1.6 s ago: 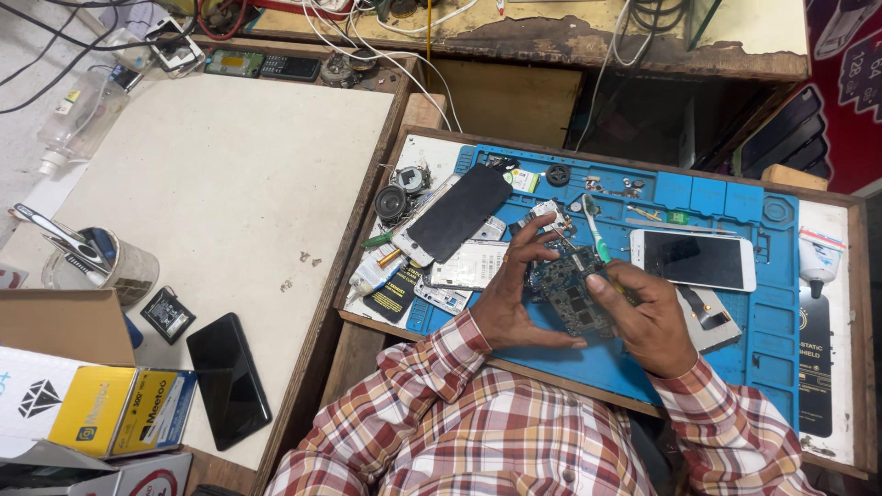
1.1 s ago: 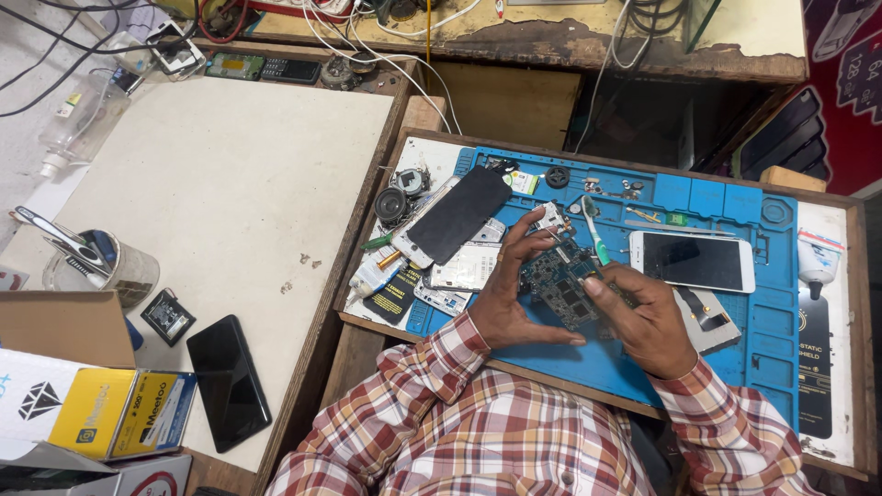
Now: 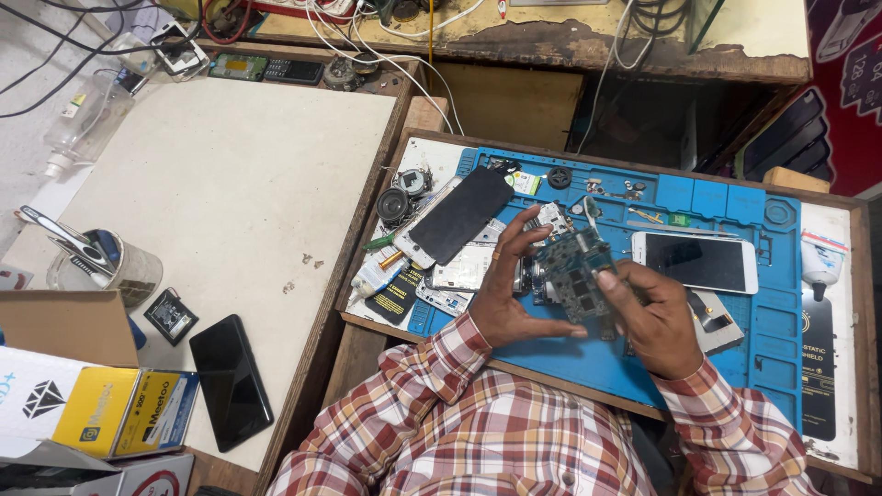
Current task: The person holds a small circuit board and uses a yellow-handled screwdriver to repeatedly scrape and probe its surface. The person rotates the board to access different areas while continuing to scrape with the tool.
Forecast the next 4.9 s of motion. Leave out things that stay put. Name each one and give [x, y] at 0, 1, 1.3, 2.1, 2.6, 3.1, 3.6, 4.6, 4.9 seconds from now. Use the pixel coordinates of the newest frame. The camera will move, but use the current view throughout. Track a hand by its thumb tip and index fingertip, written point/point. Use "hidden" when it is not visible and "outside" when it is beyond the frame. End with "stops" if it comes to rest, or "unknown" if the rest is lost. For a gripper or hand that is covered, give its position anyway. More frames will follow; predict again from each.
small blue-green circuit board: [579, 277] [581, 272] [578, 272] [572, 267] [563, 262] [583, 291] [562, 310] [516, 245] [523, 251]
yellow and black screwdriver: [620, 289] [619, 290] [614, 289] [613, 286] [613, 285] [613, 270] [604, 257] [585, 315] [585, 314]
left hand: [574, 342]/[548, 232] [569, 336]/[540, 234] [569, 336]/[540, 234] [566, 330]/[531, 229] [565, 324]/[515, 237] [548, 302]/[546, 291] [539, 344]/[553, 315] [476, 233]/[526, 203] [483, 238]/[535, 210]
right hand: [605, 280]/[594, 299] [606, 275]/[594, 290] [601, 274]/[589, 290] [595, 279]/[586, 291] [596, 278]/[590, 298] [618, 265]/[608, 289] [576, 297]/[584, 256] [575, 318]/[567, 293] [579, 321]/[568, 294]

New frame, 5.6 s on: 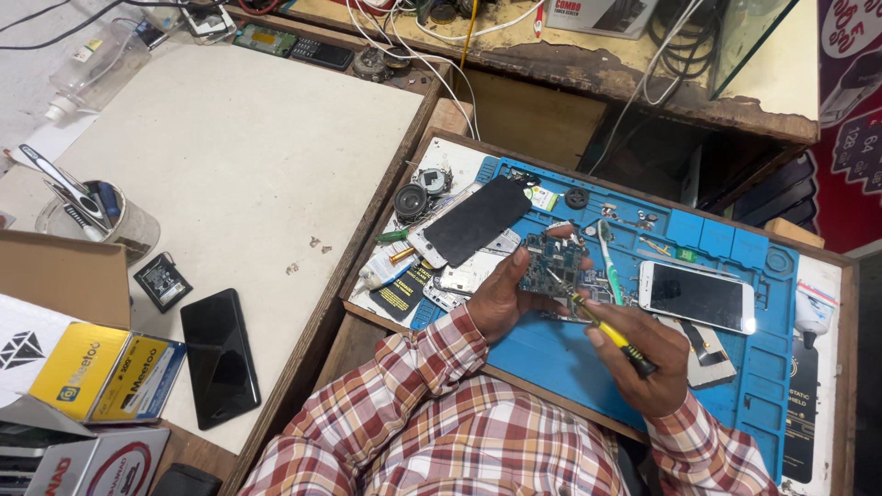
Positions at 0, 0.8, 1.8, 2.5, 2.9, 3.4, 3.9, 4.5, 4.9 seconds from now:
small blue-green circuit board: [551, 266] [546, 261] [546, 263] [544, 263] [550, 270] [565, 285] [564, 285] [560, 278] [541, 263]
left hand: [517, 243]/[567, 228] [503, 231]/[564, 221] [507, 230]/[570, 226] [504, 229]/[566, 222] [515, 236]/[578, 235] [541, 264]/[588, 251] [537, 257]/[590, 253] [526, 250]/[585, 247] [498, 223]/[568, 228]
right hand: [595, 336]/[593, 306] [600, 319]/[602, 290] [583, 335]/[586, 302] [606, 323]/[607, 297] [605, 326]/[607, 299] [588, 347]/[590, 320] [592, 341]/[592, 316] [592, 338]/[591, 314] [601, 327]/[601, 297]

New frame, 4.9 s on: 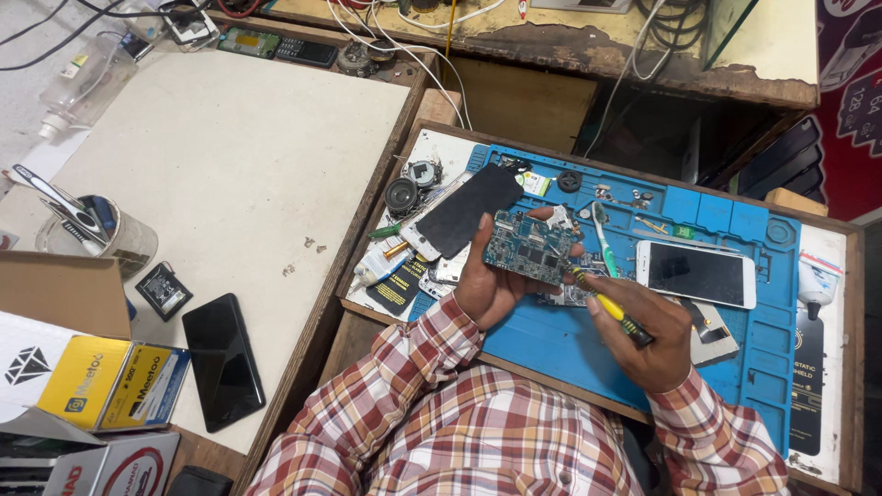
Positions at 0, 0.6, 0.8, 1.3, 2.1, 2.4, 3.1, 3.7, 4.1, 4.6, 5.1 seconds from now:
small blue-green circuit board: [529, 248] [530, 246] [537, 252] [540, 256] [539, 256] [535, 254] [533, 253] [534, 253] [551, 267] stops
yellow and black screwdriver: [604, 302] [607, 300] [606, 302] [609, 303] [613, 300] [607, 302] [611, 301] [607, 301] [591, 318] stops
left hand: [483, 211]/[554, 210] [484, 216]/[550, 208] [494, 221]/[559, 214] [499, 226]/[561, 217] [499, 227]/[561, 219] [493, 223]/[558, 218] [488, 219]/[558, 216] [492, 218]/[558, 215] [518, 239]/[574, 234] [526, 245]/[579, 242] [516, 236]/[573, 235]
right hand: [593, 307]/[590, 278] [595, 306]/[594, 280] [597, 309]/[597, 283] [597, 308]/[596, 282] [601, 305]/[599, 281] [596, 309]/[593, 284] [599, 306]/[596, 283] [596, 308]/[593, 280] [584, 328]/[579, 299] [581, 326]/[577, 297] [578, 317]/[573, 292]

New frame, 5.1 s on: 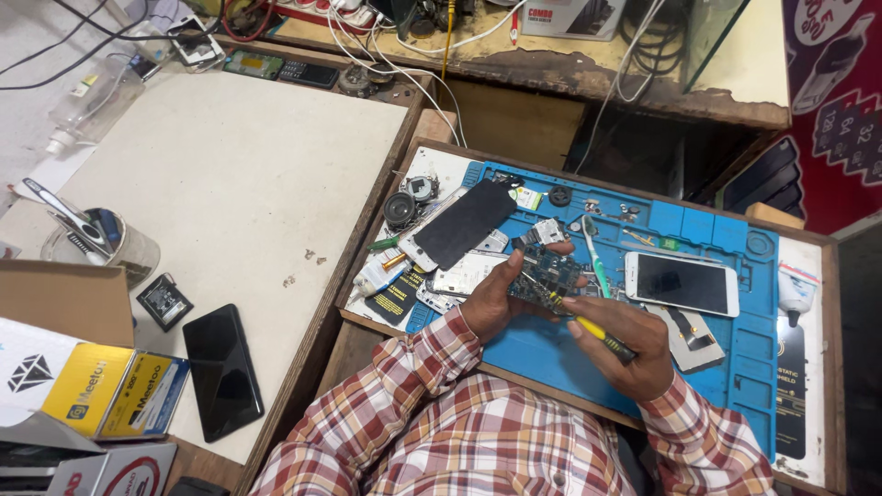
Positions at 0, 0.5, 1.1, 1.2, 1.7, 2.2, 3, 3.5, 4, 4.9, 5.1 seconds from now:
small blue-green circuit board: [544, 277] [532, 271] [516, 260] [511, 257] [516, 260] [510, 255] [519, 259] [534, 266] [541, 275] stops
yellow and black screwdriver: [582, 321] [586, 315] [590, 310] [593, 309] [586, 310] [599, 302] [599, 299] [583, 316] [580, 328] [610, 314] [614, 306]
left hand: [511, 247]/[567, 247] [486, 242]/[557, 238] [465, 228]/[539, 224] [462, 225]/[533, 219] [467, 226]/[535, 222] [464, 222]/[532, 218] [470, 228]/[539, 224] [499, 251]/[549, 233] [500, 259]/[564, 242] [544, 322]/[545, 218] [542, 328]/[550, 219]
right hand: [572, 326]/[567, 302] [578, 323]/[572, 299] [582, 318]/[576, 292] [584, 314]/[580, 289] [577, 317]/[573, 291] [588, 308]/[584, 281] [589, 306]/[586, 279] [575, 324]/[570, 298] [567, 333]/[561, 306] [602, 318]/[592, 295] [605, 308]/[600, 285]

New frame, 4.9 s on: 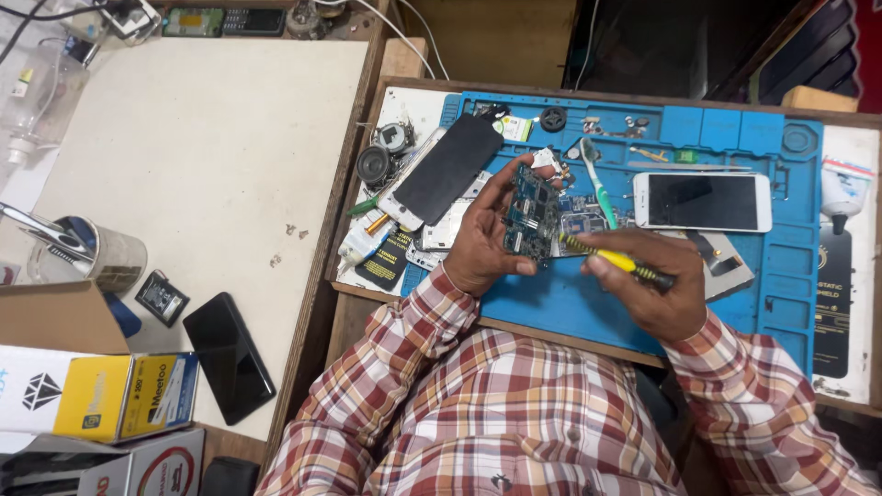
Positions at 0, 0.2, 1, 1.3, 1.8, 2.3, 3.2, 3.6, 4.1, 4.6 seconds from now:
small blue-green circuit board: [533, 218] [534, 219] [509, 210] [508, 210] [498, 205] [499, 201] [509, 200] [508, 202] [513, 220] [509, 221]
yellow and black screwdriver: [608, 255] [613, 245] [609, 249] [588, 261] [603, 248] [604, 246] [589, 257] [597, 258] [590, 284] [591, 277]
left hand: [534, 275]/[528, 156] [532, 282]/[533, 157] [448, 196]/[528, 169] [442, 193]/[529, 166] [438, 186]/[516, 165] [439, 185]/[511, 152] [504, 237]/[499, 140] [500, 240]/[496, 142] [469, 239]/[533, 165] [467, 241]/[537, 174]
right hand: [599, 260]/[587, 237] [602, 248]/[595, 224] [597, 253]/[594, 227] [582, 269]/[577, 242] [597, 252]/[591, 228] [595, 250]/[591, 225] [579, 264]/[576, 237] [585, 259]/[585, 236] [582, 287]/[574, 265] [580, 279]/[572, 257]

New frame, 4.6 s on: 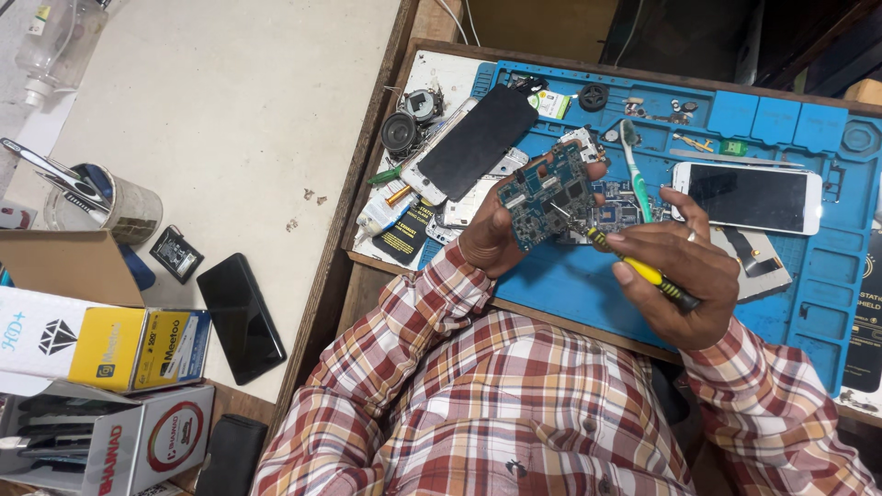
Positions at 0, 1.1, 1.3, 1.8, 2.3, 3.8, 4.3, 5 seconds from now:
small blue-green circuit board: [546, 197] [551, 197] [535, 179] [526, 178] [520, 177] [529, 170] [527, 171] [538, 175]
yellow and black screwdriver: [630, 262] [611, 267] [608, 272] [616, 255] [640, 226] [605, 270] [620, 243] [638, 253]
left hand: [501, 215]/[578, 147] [515, 226]/[576, 142] [507, 207]/[545, 128] [483, 202]/[546, 129] [468, 197]/[545, 131] [506, 190]/[533, 121] [492, 185]/[544, 125] [525, 199]/[538, 124]
right hand: [616, 264]/[612, 239] [603, 277]/[596, 250] [601, 282]/[590, 260] [604, 261]/[597, 238] [630, 232]/[626, 205] [598, 280]/[592, 253] [614, 250]/[609, 224] [630, 254]/[613, 230]

